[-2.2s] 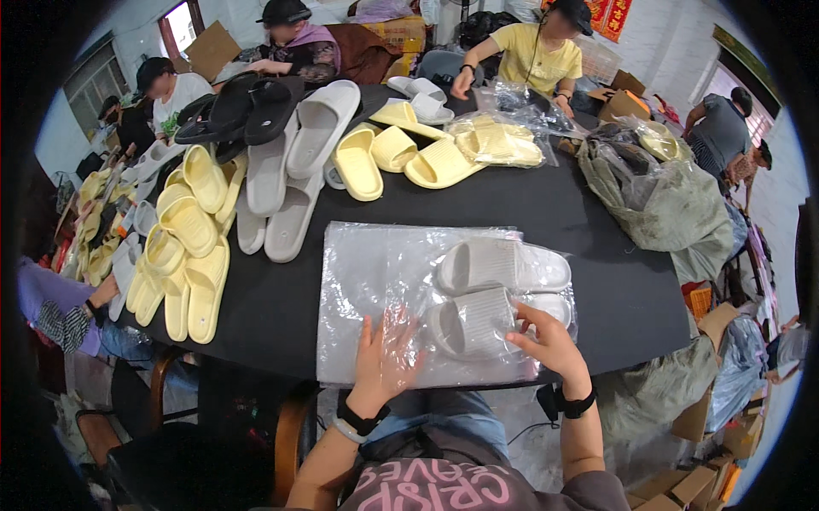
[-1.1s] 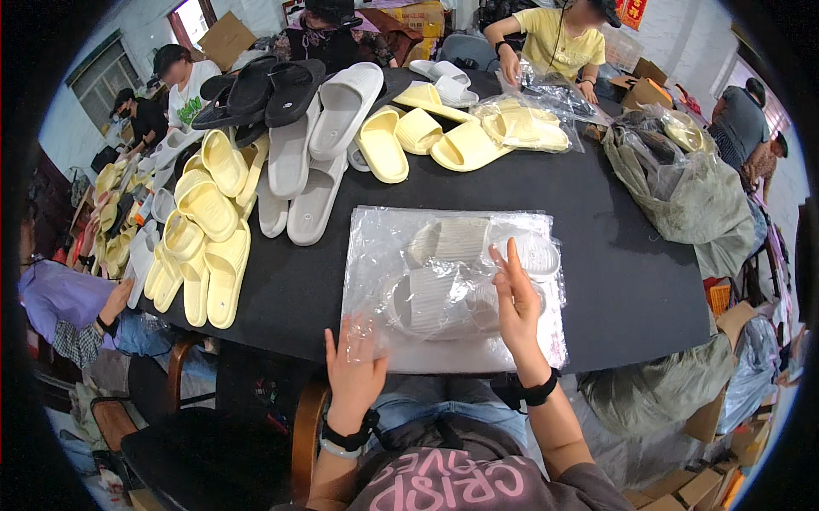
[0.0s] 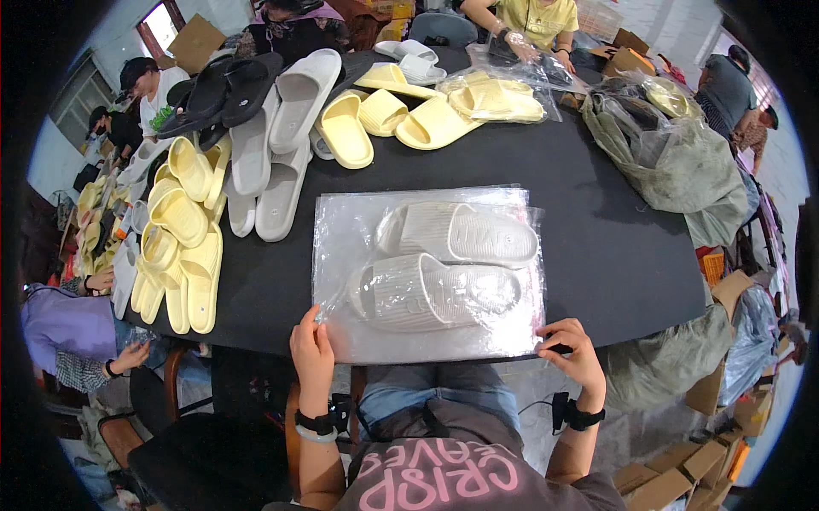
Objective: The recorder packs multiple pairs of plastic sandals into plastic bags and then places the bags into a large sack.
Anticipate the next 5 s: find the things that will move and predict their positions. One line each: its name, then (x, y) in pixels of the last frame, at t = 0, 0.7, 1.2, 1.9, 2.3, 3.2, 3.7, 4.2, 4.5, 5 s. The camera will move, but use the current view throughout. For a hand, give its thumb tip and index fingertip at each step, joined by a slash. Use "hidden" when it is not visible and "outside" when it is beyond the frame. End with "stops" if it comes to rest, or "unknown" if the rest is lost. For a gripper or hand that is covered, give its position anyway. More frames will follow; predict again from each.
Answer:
pair of light grey sandals: (445, 264) (445, 264) (431, 265) (575, 270) (501, 277) (430, 277) (405, 269) (158, 218) (146, 219) (139, 212)
left hand: (321, 330)/(315, 309) (364, 299)/(343, 270) (368, 300)/(347, 271) (386, 307)/(353, 269) (382, 307)/(349, 272) (399, 308)/(397, 275) (410, 297)/(403, 265) (156, 217)/(153, 204) (148, 213)/(136, 202) (349, 300)/(334, 265)
right hand: (542, 355)/(546, 348) (517, 271)/(502, 247) (456, 292)/(437, 277) (601, 282)/(596, 267) (547, 320)/(542, 289) (496, 313)/(502, 285) (495, 315)/(497, 291) (494, 317)/(496, 294) (493, 318)/(497, 296) (489, 325)/(491, 298)

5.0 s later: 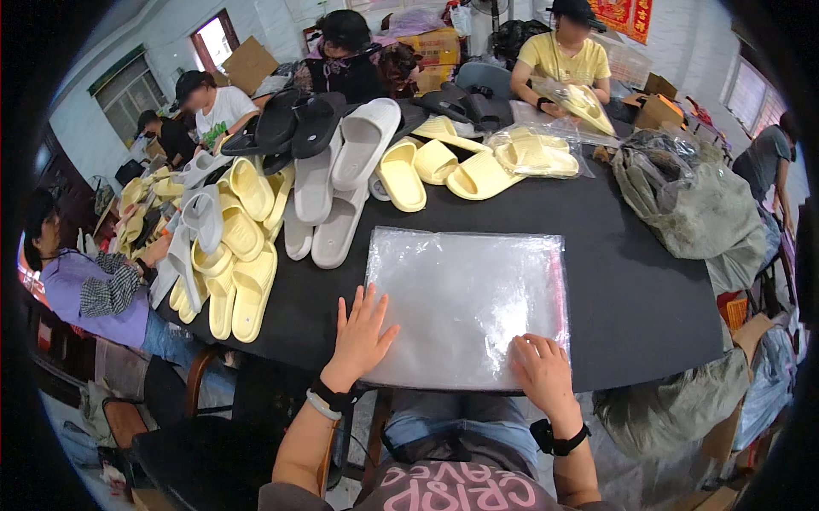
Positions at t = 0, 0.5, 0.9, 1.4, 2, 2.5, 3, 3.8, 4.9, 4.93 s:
bagged pair of yellow sandals: (539, 155) (539, 155) (539, 155) (539, 155) (541, 159) (567, 159) (473, 308) (483, 304) (474, 299) (474, 298)
left hand: (395, 330)/(385, 297) (398, 334)/(385, 298) (451, 351)/(444, 317) (453, 353)/(442, 319) (453, 355)/(443, 322) (455, 352)/(445, 319) (453, 355)/(447, 327) (370, 296)/(361, 266) (365, 250)/(362, 241) (363, 249)/(362, 242)
right hand: (520, 362)/(524, 337) (528, 354)/(541, 323) (540, 352)/(539, 327) (550, 196)/(569, 165) (549, 181)/(551, 176) (605, 175)/(607, 177) (484, 387)/(494, 365) (578, 312)/(604, 283) (564, 336)/(579, 310) (555, 343)/(566, 317)

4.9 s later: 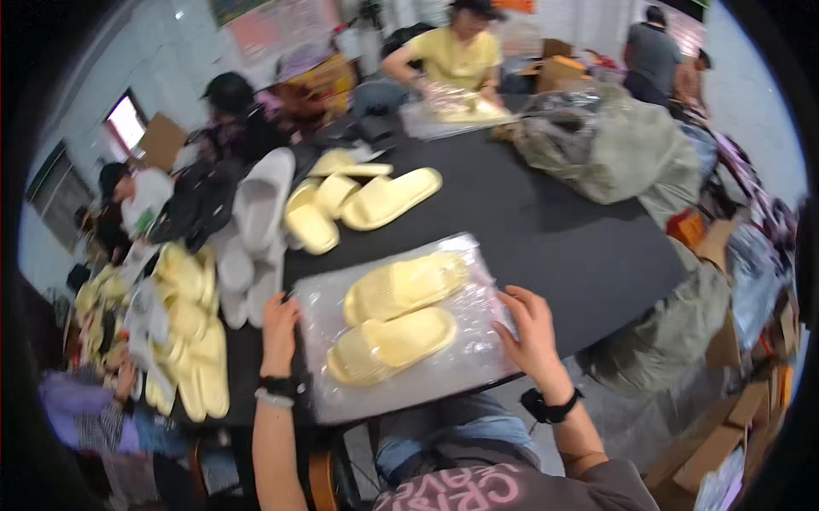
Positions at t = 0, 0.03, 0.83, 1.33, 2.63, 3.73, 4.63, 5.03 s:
left hand: (290, 304)/(286, 295) (288, 303)/(287, 296) (303, 299)/(303, 283) (301, 286)/(305, 278) (333, 375)/(312, 348) (416, 402)/(406, 369) (416, 392)/(420, 386) (359, 466)/(362, 460)
right hand: (497, 324)/(502, 296) (489, 335)/(490, 307) (350, 413)/(327, 396) (343, 430)/(329, 426) (483, 348)/(495, 310) (552, 401)/(553, 386) (556, 475)/(544, 470) outside

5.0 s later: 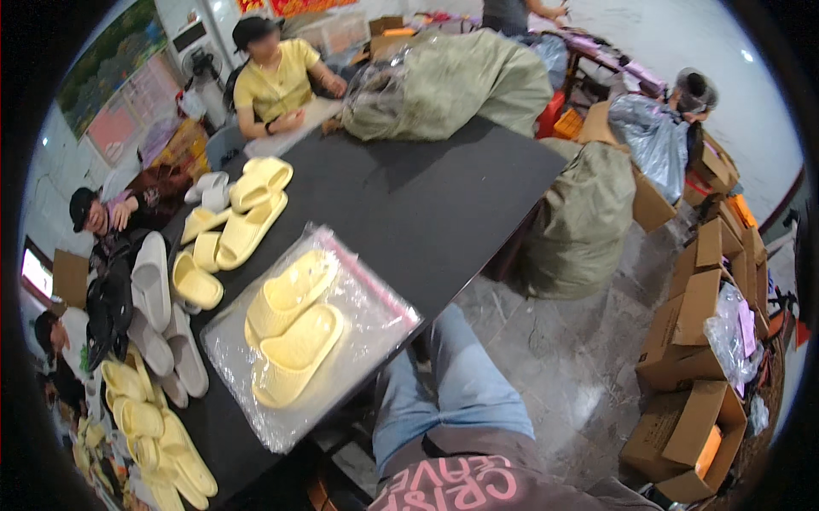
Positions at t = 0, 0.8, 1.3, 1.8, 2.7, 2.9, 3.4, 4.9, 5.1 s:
large green woven sack: (442, 87) (442, 87) (442, 87) (442, 87) (442, 87) (442, 87) (469, 126) (455, 147) (460, 144)
bagged pair of grey sandals: hidden hidden hidden hidden (443, 114) (442, 113) (442, 113) (355, 145) (400, 104)
bagged pair of black sandals: hidden hidden hidden hidden (398, 114) (398, 114) (398, 114) (296, 155) (320, 128)
left hand: (360, 484)/(361, 477) (377, 507)/(375, 502) (409, 494)/(403, 482) (405, 376)/(398, 388) (457, 132)/(441, 118) (482, 140)/(478, 120) (534, 152)/(534, 144) (326, 189)/(283, 199) (353, 159)/(311, 126)
right hand: (553, 448)/(540, 454) (576, 414)/(569, 427) (626, 346)/(618, 362) (624, 249)/(623, 261) (466, 85)/(453, 75) (500, 90)/(491, 76) (530, 95)/(517, 74) (526, 139)/(516, 135) (533, 133)/(523, 127)

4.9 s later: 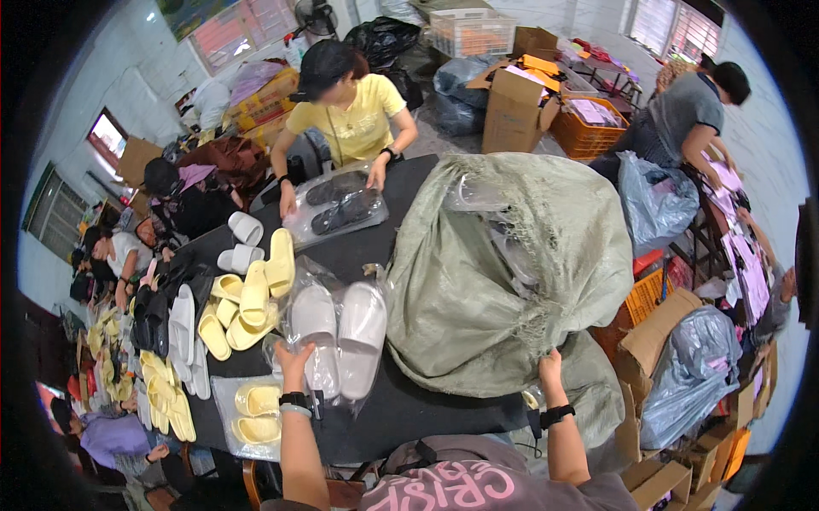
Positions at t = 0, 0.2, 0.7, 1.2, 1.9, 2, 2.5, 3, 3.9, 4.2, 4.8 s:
large green woven sack: (509, 272) (513, 277) (509, 272) (499, 282) (508, 284) (521, 290) (516, 308) (532, 305) (520, 307) (523, 309) (523, 291)
bagged pair of grey sandals: (338, 336) (375, 343) stops
bagged pair of grey sandals: hidden hidden hidden hidden hidden hidden (496, 321) (496, 321) (496, 321) (490, 323) (490, 347)
left hand: (310, 349)/(280, 335) (331, 348)/(300, 312) (555, 283)/(554, 293) (451, 357)/(452, 311) (510, 308)/(501, 280) (563, 297)/(550, 303) (589, 401)/(577, 379) (488, 414)/(497, 382) (481, 383)/(474, 363) (469, 346)/(458, 337) (494, 353)/(473, 334)
right hand: (540, 358)/(537, 345) (545, 365)/(543, 350) (478, 418)/(481, 413) (564, 405)/(563, 368) (548, 333)/(565, 310) (564, 338)/(575, 317) (563, 319)/(552, 285) (646, 259)/(640, 256) (565, 203)/(560, 187) (549, 218)/(544, 203) (556, 315)/(579, 281)

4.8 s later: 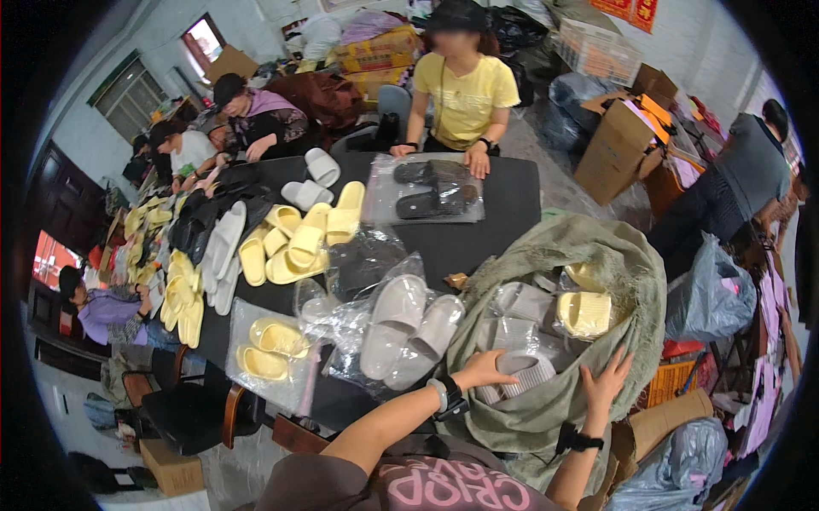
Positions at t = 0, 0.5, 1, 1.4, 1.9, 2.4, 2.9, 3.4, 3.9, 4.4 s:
large green woven sack: (563, 326) (553, 338) stops
bagged pair of grey sandals: (514, 373) (420, 269) (385, 222) stops
bagged pair of grey sandals: (518, 317) (518, 317) (518, 317) (532, 331) (457, 298) (358, 258) stops
bagged pair of yellow sandals: (585, 300) (585, 300) (585, 300) (585, 300) (585, 300) (585, 300) (577, 307) (471, 307) (344, 254) (340, 248)
left hand: (516, 381)/(503, 353) (375, 263)/(377, 254) (485, 308)/(484, 279) (527, 339)/(503, 299) (434, 300)/(426, 282) (470, 284)/(468, 254) (560, 298)/(563, 301) (411, 293)/(417, 285) (285, 259)/(287, 253) (285, 287)/(264, 282)
right hand: (587, 367)/(622, 344) (573, 390)/(591, 376) (571, 403)/(587, 391) (561, 415)/(578, 405) (562, 407)/(580, 397) (558, 409)/(572, 396) (550, 407)/(563, 396) (555, 410)/(570, 396) stops

